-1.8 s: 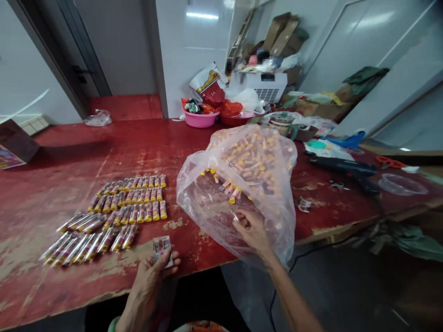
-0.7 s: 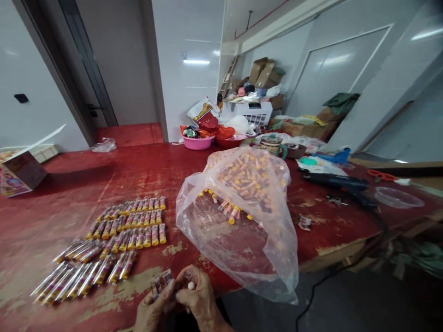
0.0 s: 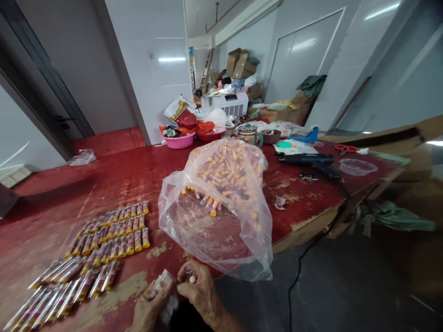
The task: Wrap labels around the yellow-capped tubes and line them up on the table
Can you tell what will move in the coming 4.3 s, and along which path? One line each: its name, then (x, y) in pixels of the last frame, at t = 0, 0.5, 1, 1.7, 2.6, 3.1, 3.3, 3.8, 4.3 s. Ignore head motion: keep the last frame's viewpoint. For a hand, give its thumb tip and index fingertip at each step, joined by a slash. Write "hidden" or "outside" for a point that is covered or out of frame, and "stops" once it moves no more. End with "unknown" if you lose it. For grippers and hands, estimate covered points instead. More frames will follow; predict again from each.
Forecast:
yellow-capped tube: (192, 278) (186, 273) (181, 296) (175, 304) (162, 310) (162, 311) (149, 308) (147, 310) (142, 297)
stack of printed label sleeves: (162, 285) (155, 285) (147, 286) (140, 299) (141, 301) (138, 298) (131, 298) (136, 300) (128, 302)
right hand: (181, 290)/(180, 283) (183, 285)/(178, 268) (177, 303)/(177, 291) (171, 309)/(168, 298) (168, 309)/(159, 302) (159, 311)/(154, 305) outside/(148, 302) (160, 305)/(147, 302) (156, 302)/(144, 304)

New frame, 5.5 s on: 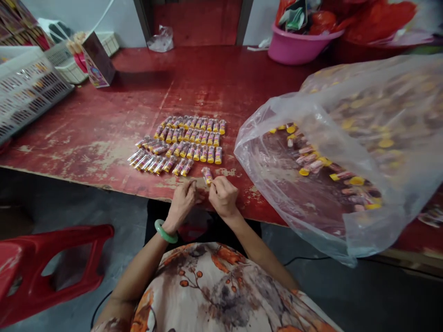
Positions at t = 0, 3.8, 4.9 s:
yellow-capped tube: (208, 176) (199, 169) (199, 169)
stack of printed label sleeves: (196, 189) hidden (211, 184)
left hand: (203, 181)/(203, 184) (236, 200)/(236, 198) (212, 181)/(213, 187)

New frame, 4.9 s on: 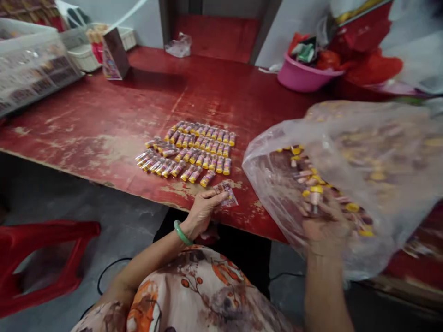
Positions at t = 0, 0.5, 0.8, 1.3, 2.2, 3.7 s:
yellow-capped tube: (316, 200) (257, 215) (256, 218) (249, 213) (236, 205) (237, 198)
left hand: (227, 193)/(225, 198) (235, 191)/(226, 198) (232, 192)/(221, 202) (231, 192)/(222, 201) (234, 198)/(230, 206) (239, 204)/(235, 212)
right hand: (320, 202)/(324, 193) (261, 209)/(256, 204) (257, 213)/(252, 205) (250, 214)/(255, 209) (235, 221)/(240, 210) (252, 217)/(244, 209)

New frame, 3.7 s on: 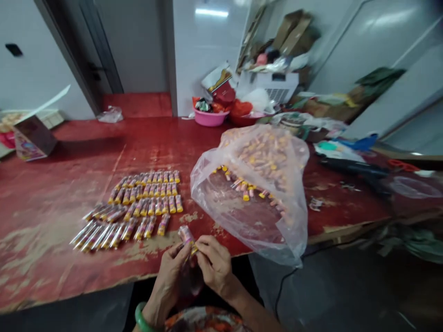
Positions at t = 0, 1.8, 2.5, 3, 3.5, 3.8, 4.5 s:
right hand: (204, 252)/(193, 248) (206, 247)/(203, 246) (215, 201)/(211, 198) (211, 206)/(207, 203) stops

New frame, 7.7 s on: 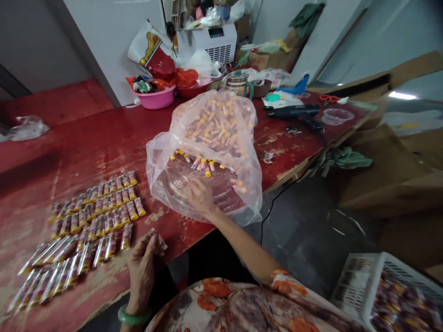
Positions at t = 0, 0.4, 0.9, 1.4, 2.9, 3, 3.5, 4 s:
yellow-capped tube: hidden hidden hidden (179, 239) (157, 251) (157, 251) (160, 249) (149, 254)
stack of printed label sleeves: (155, 243) (156, 247) (154, 252) (154, 247) hidden hidden hidden hidden
left hand: (158, 237)/(158, 233) (158, 243)/(161, 237) (153, 246)/(155, 246) (151, 240)/(152, 251) (160, 257)/(165, 245) (160, 258)/(164, 247) (164, 259)/(167, 248) (152, 262)/(158, 251)
right hand: (191, 188)/(187, 189) (197, 171)/(201, 162) (195, 181)/(197, 168) (179, 243)/(181, 234) (171, 258)/(161, 250) (169, 258)/(159, 256) (173, 257)/(164, 261) (169, 263)/(158, 265)

